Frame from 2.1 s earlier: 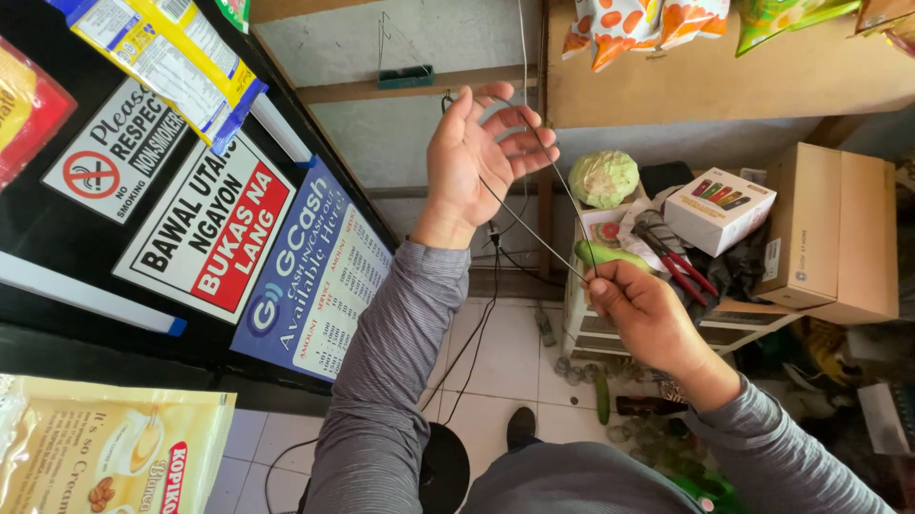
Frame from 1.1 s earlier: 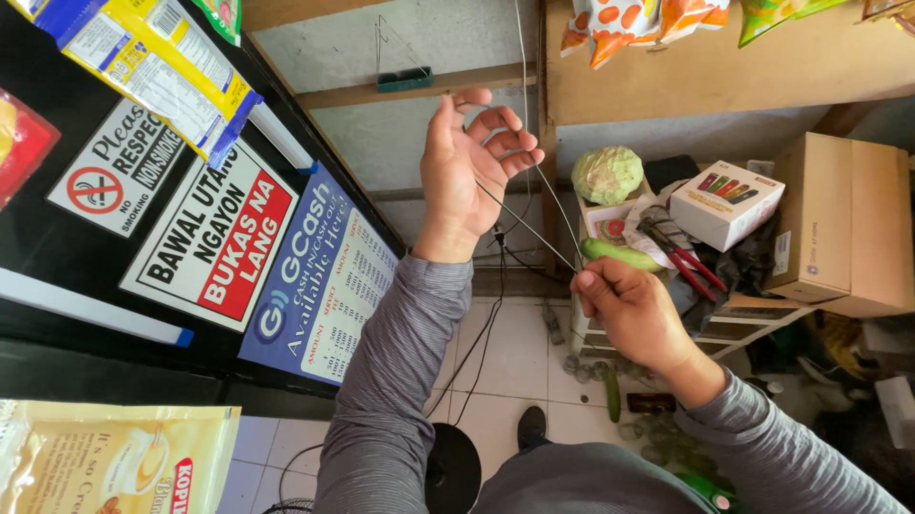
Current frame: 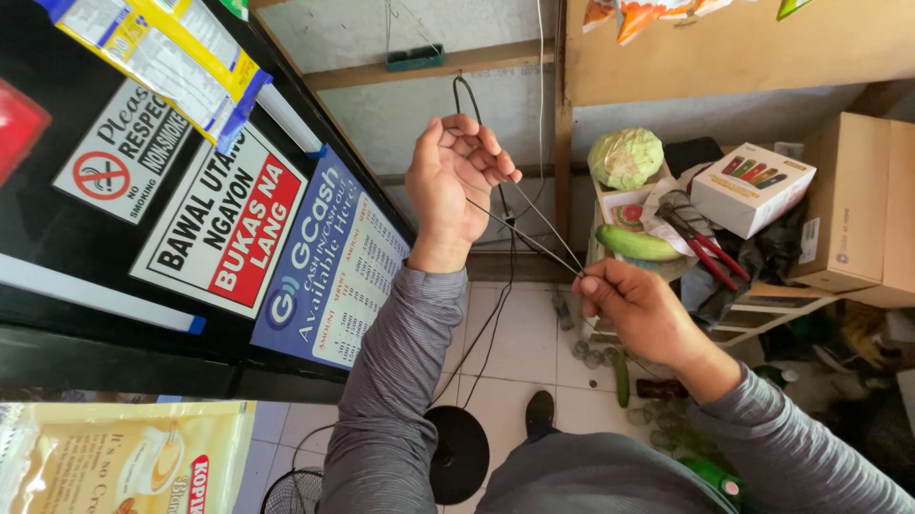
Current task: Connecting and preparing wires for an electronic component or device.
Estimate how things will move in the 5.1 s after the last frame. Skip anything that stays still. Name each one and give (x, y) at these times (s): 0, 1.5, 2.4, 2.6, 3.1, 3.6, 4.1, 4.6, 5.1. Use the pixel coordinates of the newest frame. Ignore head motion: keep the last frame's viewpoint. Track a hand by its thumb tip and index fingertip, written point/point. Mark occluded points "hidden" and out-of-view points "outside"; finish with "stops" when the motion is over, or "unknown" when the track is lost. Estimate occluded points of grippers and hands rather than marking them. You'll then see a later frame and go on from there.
thin metal wire: (536, 217) (526, 230) (581, 284) (581, 286) (531, 266) (511, 248) (455, 184) (457, 189) (534, 273)
red-handled cutting pliers: (703, 244) (703, 244) (703, 244) (703, 244) (681, 225) (694, 225) (611, 304) (608, 311) (587, 318)
left hand: (433, 121)/(470, 131) (426, 110)/(465, 143) (586, 283)/(578, 261) (578, 285)/(564, 281) (523, 263)/(509, 262) (505, 240)/(491, 245) (538, 254)/(525, 253) (543, 265)/(530, 261) (537, 273)/(529, 271)
right hand: (588, 284)/(579, 292) (590, 294)/(587, 294) (588, 291)/(587, 301) (589, 295)/(581, 301) (683, 264)/(702, 232) (709, 250)/(720, 242) (664, 359)/(609, 297) (652, 368)/(608, 295) (614, 365)/(592, 320)

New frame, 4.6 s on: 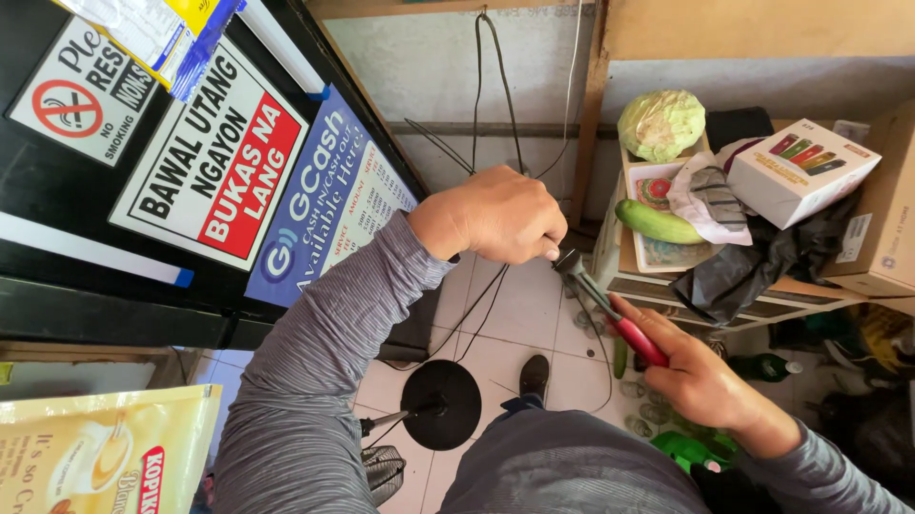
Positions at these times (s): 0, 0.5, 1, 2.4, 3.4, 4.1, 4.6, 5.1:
thin metal wire: (460, 161) (539, 262) (553, 229) (636, 244) (571, 217) (662, 193) (674, 199) (650, 164)
red-handled cutting pliers: (615, 314) (591, 314) (632, 309) (704, 223) stops
left hand: (549, 258)/(534, 251) (541, 263)/(533, 259) (552, 253)/(545, 252) (620, 195)/(632, 205) (610, 119)/(630, 123) (615, 72)/(630, 66) (678, 133)/(700, 131) (655, 85)/(678, 116)
right hand: (654, 379)/(617, 295) (613, 366)/(596, 314) (630, 322)/(623, 306) (634, 298)/(605, 288) (633, 230)/(556, 239) (707, 206)/(603, 197) (703, 205)/(639, 221) (664, 215)/(656, 252)

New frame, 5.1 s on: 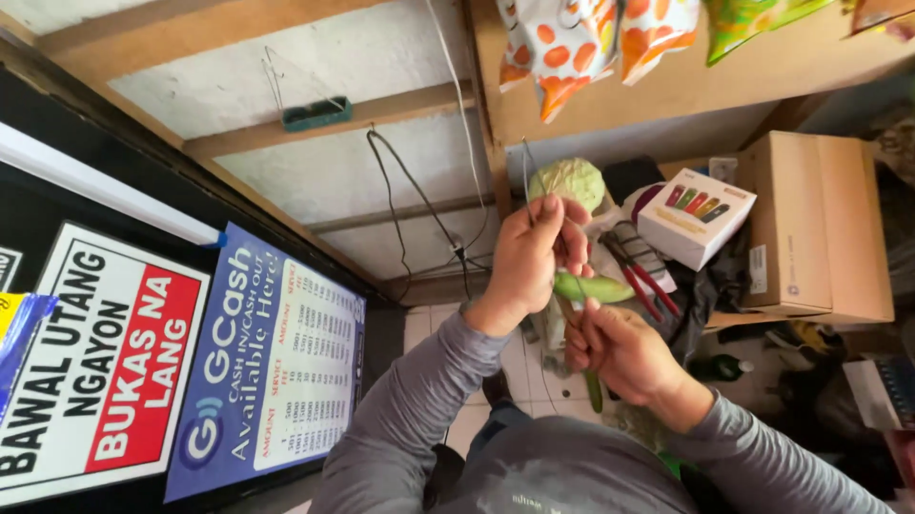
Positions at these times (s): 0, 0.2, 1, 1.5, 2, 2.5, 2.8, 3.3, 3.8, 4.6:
thin metal wire: (569, 264) (553, 249) (546, 220) (544, 233) (542, 271) (565, 258) (576, 254) (593, 316) (612, 360) (624, 366)
left hand: (551, 198)/(581, 219) (550, 181)/(576, 206) (554, 188)/(573, 213) (532, 156)/(557, 177) (522, 162)/(546, 177) (499, 137)/(560, 142) (486, 194)/(577, 190) (539, 276)/(605, 298) (594, 377)/(599, 377) (598, 374)/(602, 375)
right hand: (596, 303)/(600, 344) (599, 280)/(571, 300) (592, 249)/(571, 311) (601, 260)/(584, 319) (593, 270)/(582, 319) (587, 280)/(562, 299) (580, 298)/(557, 308) (640, 263)/(612, 225) (652, 359)/(654, 354) (684, 350)/(672, 375)

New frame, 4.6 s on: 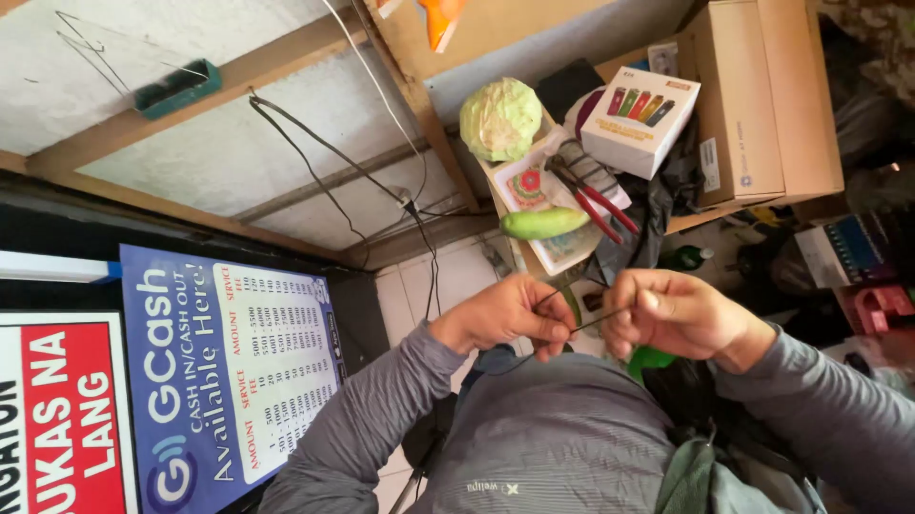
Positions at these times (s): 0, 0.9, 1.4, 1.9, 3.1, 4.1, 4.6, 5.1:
thin metal wire: (589, 323) (554, 325) (553, 313) (554, 309) (563, 337) (568, 306) stops
left hand: (565, 335)/(570, 333) (546, 353)/(558, 355) (546, 340)/(559, 335) (551, 333)/(561, 331) (547, 320)/(553, 349) (558, 316)/(562, 303) (556, 319)/(564, 306) (542, 310)/(561, 306)
right hand: (645, 297)/(638, 325) (617, 355)/(573, 355) (596, 336)/(567, 325) (604, 313)/(581, 309) (590, 328)/(593, 337) (591, 305)/(596, 323) (603, 309)/(590, 318) (597, 322)/(595, 329)

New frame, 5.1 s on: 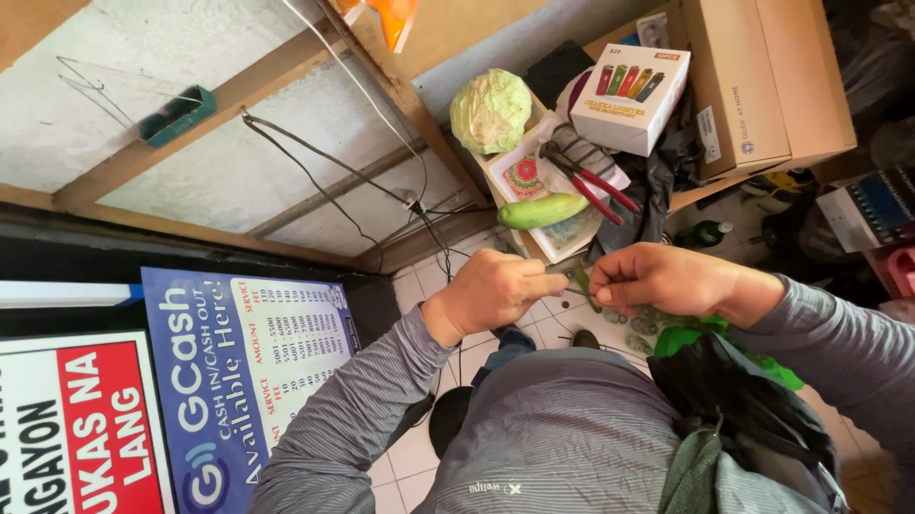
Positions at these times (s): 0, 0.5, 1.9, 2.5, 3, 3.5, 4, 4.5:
thin metal wire: (576, 291) (582, 276) (577, 277) (565, 263) (572, 256) (587, 249) (588, 239) (475, 213)
left hand: (543, 295)/(562, 289) (552, 283)/(574, 268) (567, 295)/(564, 285) (565, 282)/(554, 277) (577, 277)/(563, 277) (594, 271)/(578, 270) (595, 255)/(581, 256) (474, 182)/(477, 179)
right hand: (602, 304)/(601, 311) (599, 284)/(600, 293) (607, 269)/(603, 280) (600, 275)/(561, 273) (604, 269)/(574, 267) (607, 259)/(585, 261) (610, 246)/(591, 249) (543, 305)/(519, 262)

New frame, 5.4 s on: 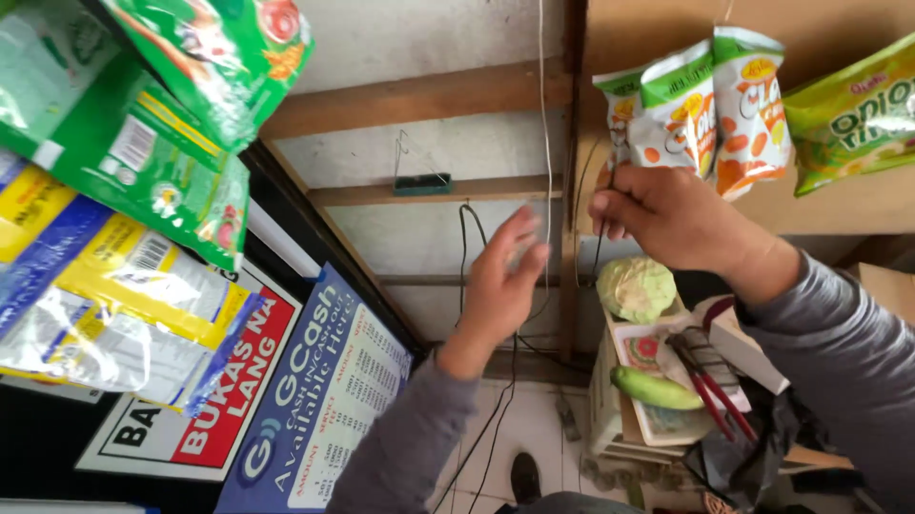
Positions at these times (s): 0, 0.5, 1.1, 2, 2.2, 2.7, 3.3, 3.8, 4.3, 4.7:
thin metal wire: (600, 228) (586, 209) (475, 116) (454, 194) (457, 206) (463, 210) (477, 216) stops
left hand: (543, 246)/(533, 219) (571, 241)/(578, 240) (460, 223)/(458, 222) (436, 256)/(438, 255) (441, 262)/(445, 261) (449, 258)/(452, 256) (449, 267)/(450, 253) (428, 388)/(427, 390) outside (546, 455)/(542, 446)
right hand: (602, 199)/(612, 214) (599, 156)/(591, 182) (518, 192)/(512, 194) (484, 240)/(487, 242) (485, 246)/(488, 248) (489, 248)/(491, 250) (504, 262)/(507, 249) (562, 390)/(559, 380) outside outside

